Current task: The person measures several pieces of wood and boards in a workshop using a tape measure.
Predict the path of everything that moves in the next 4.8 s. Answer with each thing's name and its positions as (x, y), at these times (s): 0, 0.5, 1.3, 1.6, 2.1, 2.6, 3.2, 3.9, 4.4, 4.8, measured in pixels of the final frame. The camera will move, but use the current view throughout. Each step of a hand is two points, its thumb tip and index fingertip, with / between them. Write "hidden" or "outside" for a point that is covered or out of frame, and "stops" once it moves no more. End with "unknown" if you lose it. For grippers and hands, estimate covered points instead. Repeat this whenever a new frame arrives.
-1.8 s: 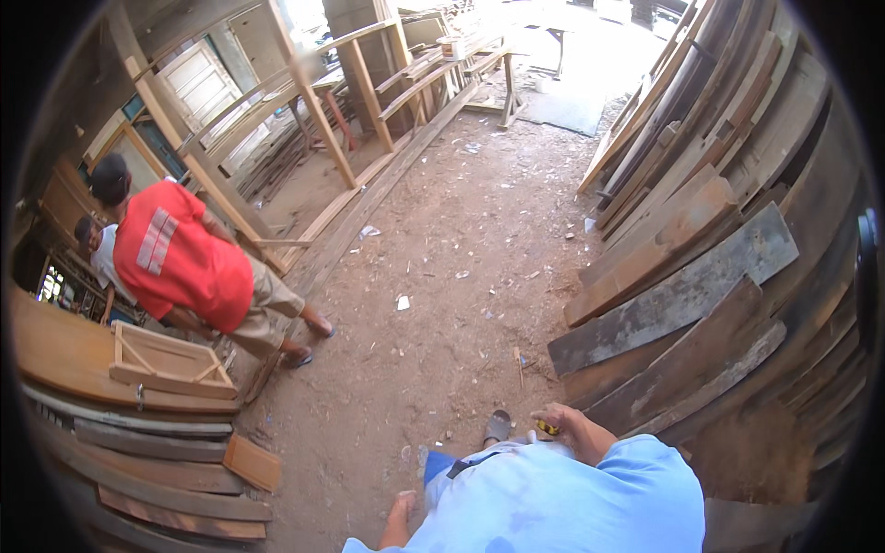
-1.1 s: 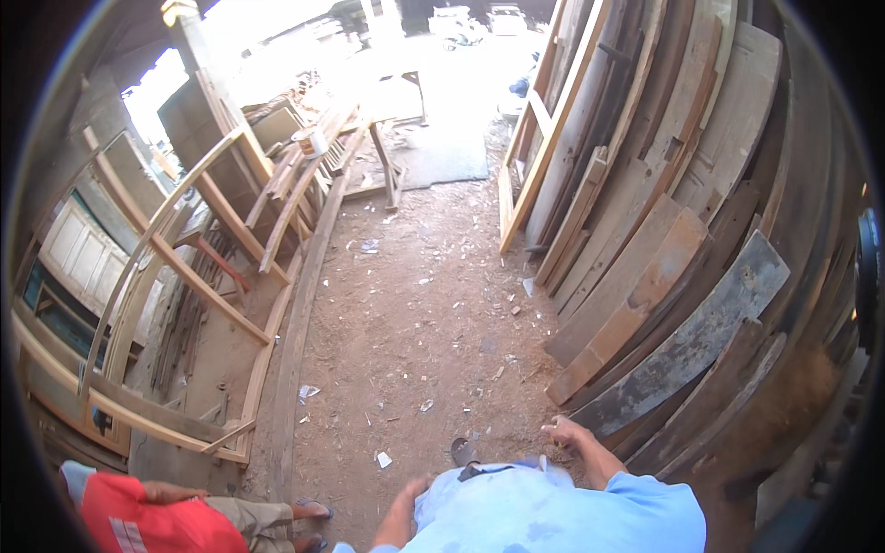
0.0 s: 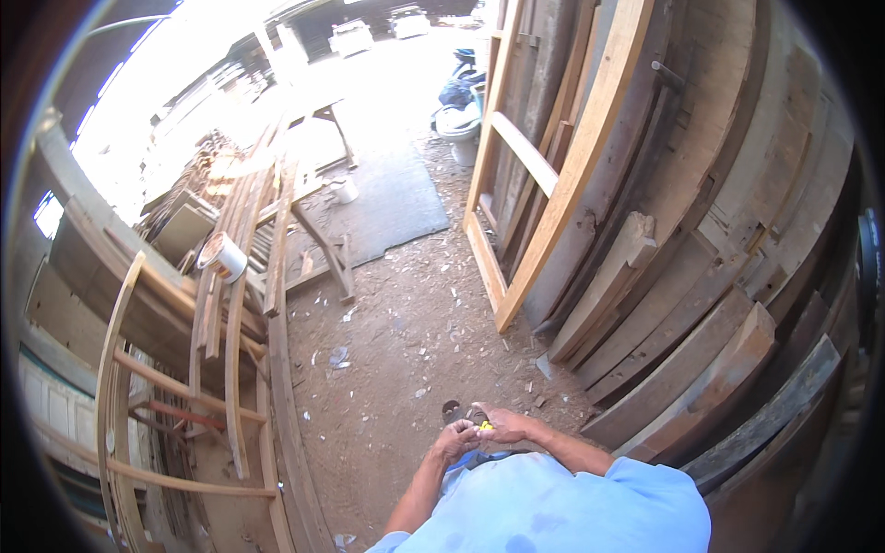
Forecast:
yellow tape measure: (485, 429) (561, 356) (604, 287) (603, 257) (591, 220) (590, 214) (596, 219) stops
left hand: (476, 427)/(475, 424) (409, 251)/(409, 252) (521, 164)/(522, 168) (526, 145)/(528, 149) (523, 137)/(525, 140) stops
right hand: (479, 434)/(477, 403) (553, 367)/(558, 358) (597, 296)/(611, 285) (598, 267)/(611, 259) (586, 228)/(599, 222) stops

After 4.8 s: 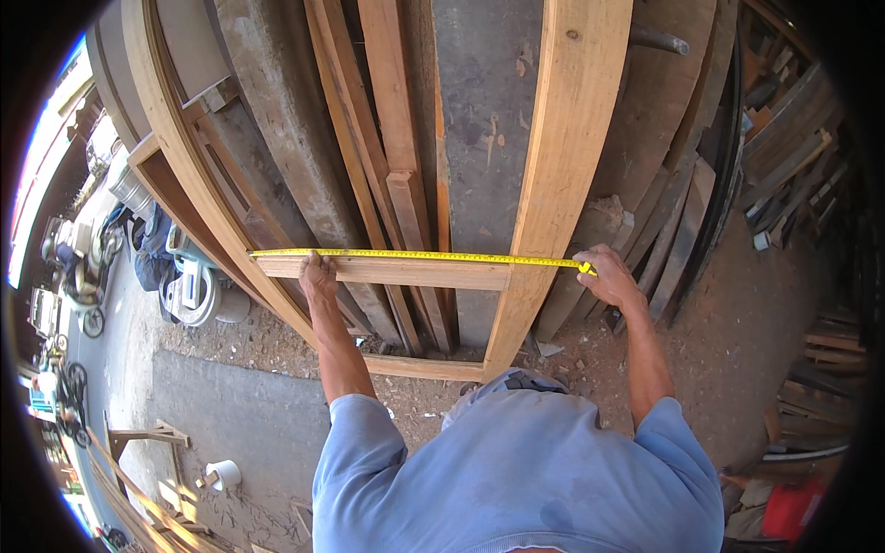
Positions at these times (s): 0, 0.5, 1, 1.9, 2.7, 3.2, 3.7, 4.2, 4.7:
yellow tape measure: (586, 268) (586, 269) (587, 270) (589, 271) (585, 270) (584, 269) (582, 270) (551, 364) (616, 339)
left hand: (311, 251)/(312, 251) (311, 250)/(313, 251) (316, 247)/(316, 250) (316, 248)/(318, 251) (313, 250)/(314, 252) (312, 250)/(314, 252) (311, 251)/(312, 251) (456, 333)/(454, 334) (393, 271)/(395, 269)
right hand: (583, 278)/(581, 258) (583, 278)/(581, 258) (586, 280)/(582, 260) (586, 281)/(581, 260) (582, 280)/(579, 261) (582, 280)/(579, 260) (577, 282)/(574, 262) (547, 373)/(543, 359) (603, 348)/(600, 331)

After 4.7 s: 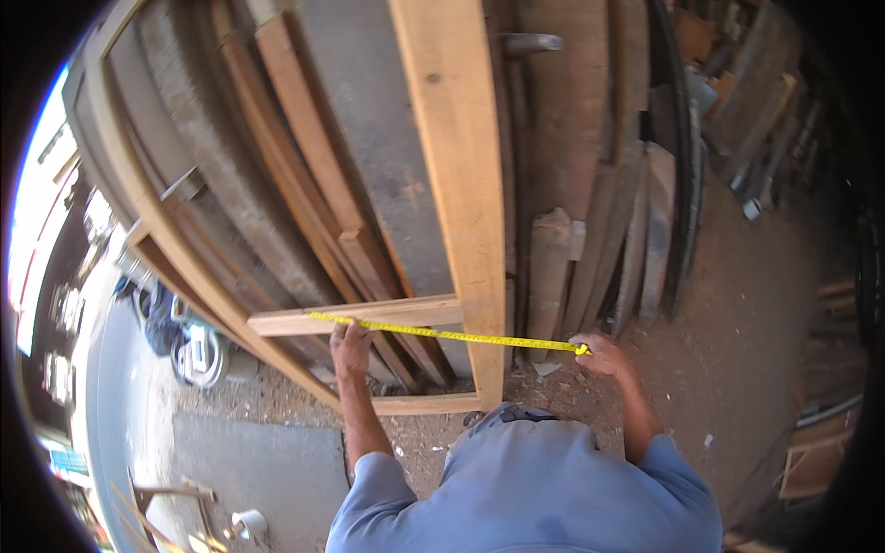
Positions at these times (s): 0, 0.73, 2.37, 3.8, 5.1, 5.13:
yellow tape measure: (582, 350) (630, 384) (617, 359) (575, 286) (576, 315) (571, 324)
left hand: (358, 323)/(359, 320) (563, 377)/(560, 379) (417, 359)/(417, 359) (297, 310)/(302, 311) (334, 328)/(330, 323) (348, 334)/(341, 327)
right hand: (574, 361)/(569, 344) (624, 391)/(623, 384) (615, 367)/(605, 347) (576, 294)/(569, 275) (567, 325)/(560, 309) (568, 333)/(562, 317)

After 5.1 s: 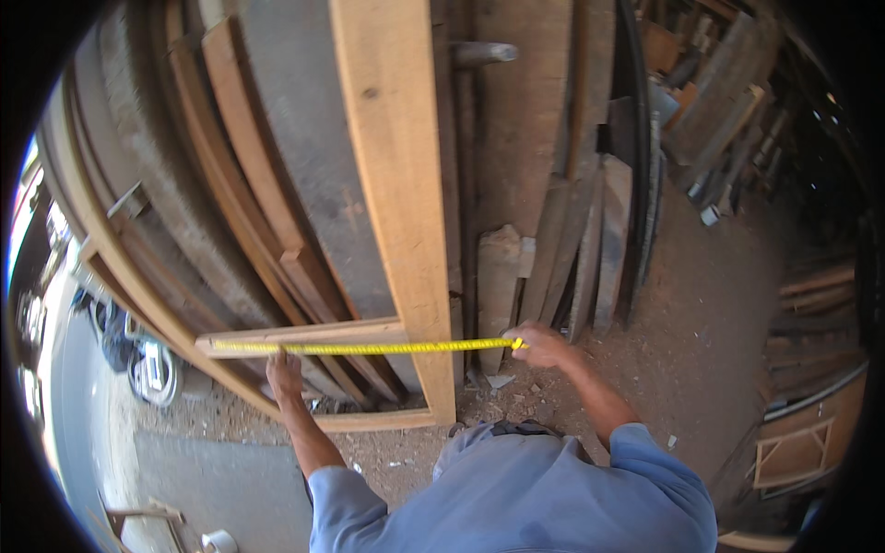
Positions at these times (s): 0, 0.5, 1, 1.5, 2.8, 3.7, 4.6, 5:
yellow tape measure: (519, 344) (549, 416) (636, 434) (688, 389) (728, 259) (713, 226) (664, 125) (672, 123)
left hand: (291, 354)/(284, 347) (486, 410)/(484, 409) (538, 388)/(536, 391) (607, 365)/(599, 361) (671, 273)/(668, 277) (675, 169)/(672, 173) (662, 124)/(661, 127) (642, 101)/(641, 102)
right hand: (516, 354)/(509, 337) (548, 423)/(542, 417) (632, 440)/(630, 440) (687, 385)/(684, 383) (728, 251)/(725, 254) (706, 218)/(707, 225) (665, 123)/(660, 121) (671, 124)/(668, 125)

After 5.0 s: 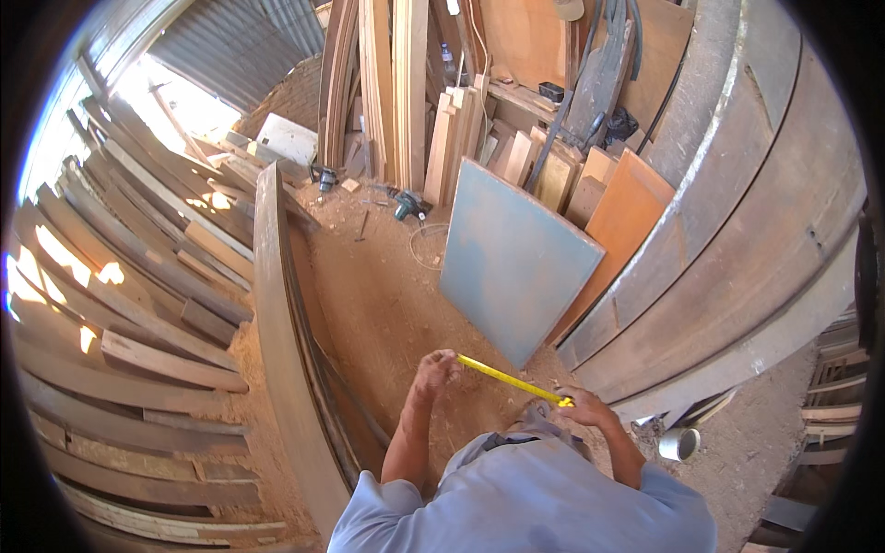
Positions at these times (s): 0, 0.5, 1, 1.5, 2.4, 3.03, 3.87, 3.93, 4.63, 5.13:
yellow tape measure: (567, 402) (565, 317) (599, 261) (610, 265) (612, 282) (602, 290) (596, 311) (596, 309) (555, 355) (521, 382)
blue-grey wooden panel: (516, 260) (516, 260) (516, 260) (516, 260) (512, 261) (502, 258) (495, 262) (495, 259) (456, 309) (444, 311)
left hand: (453, 353)/(453, 355) (443, 258)/(445, 262) (448, 177)/(447, 177) (451, 163)/(451, 167) (457, 171)/(458, 173) (434, 170)/(436, 171) (417, 188)/(421, 174) (417, 187)/(420, 173) (384, 207)/(379, 206) (358, 228)/(360, 235)
right hand: (560, 411)/(559, 393) (558, 324)/(561, 312) (591, 255)/(595, 238) (606, 271)/(613, 256) (605, 280)/(616, 270) (600, 286)/(603, 277) (597, 294)/(593, 287) (597, 293)/(593, 287) (550, 354)/(550, 354) (510, 374)/(518, 385)

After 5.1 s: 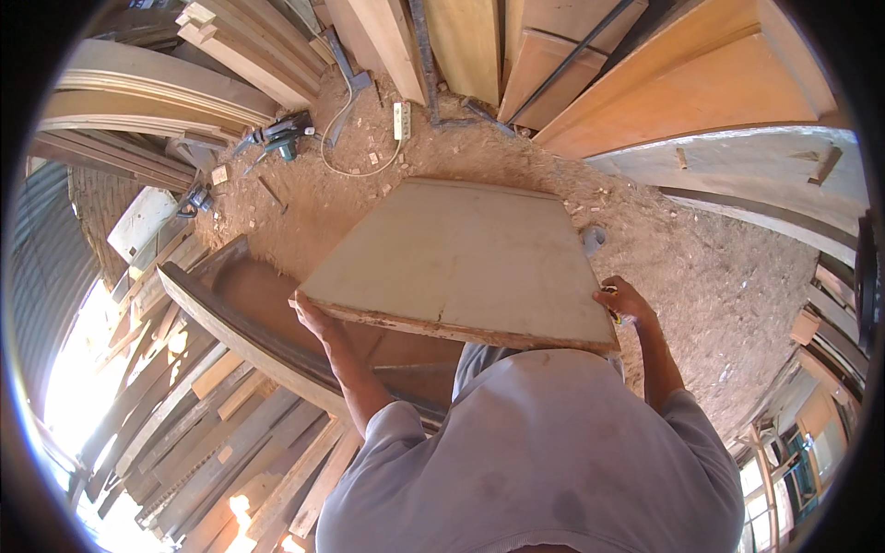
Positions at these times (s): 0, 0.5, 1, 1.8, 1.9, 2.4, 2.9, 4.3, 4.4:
yellow tape measure: (608, 290) (607, 290) (606, 289) (605, 274) (603, 271) (612, 287) (559, 318) (599, 328) (595, 322)
left hand: (297, 293)/(305, 286) (296, 302)/(310, 294) (297, 301)/(308, 294) (294, 295)/(296, 291) (294, 297)/(295, 294) (424, 237)/(412, 224) (552, 312)/(552, 309) (334, 267)/(328, 263) (330, 273)/(327, 274)
right hand: (596, 295)/(604, 288) (594, 299)/(601, 285) (595, 299)/(600, 286) (600, 285)/(603, 268) (599, 281)/(601, 263) (600, 275)/(601, 255) (550, 328)/(569, 279) (603, 337)/(593, 320) (599, 334)/(590, 317)

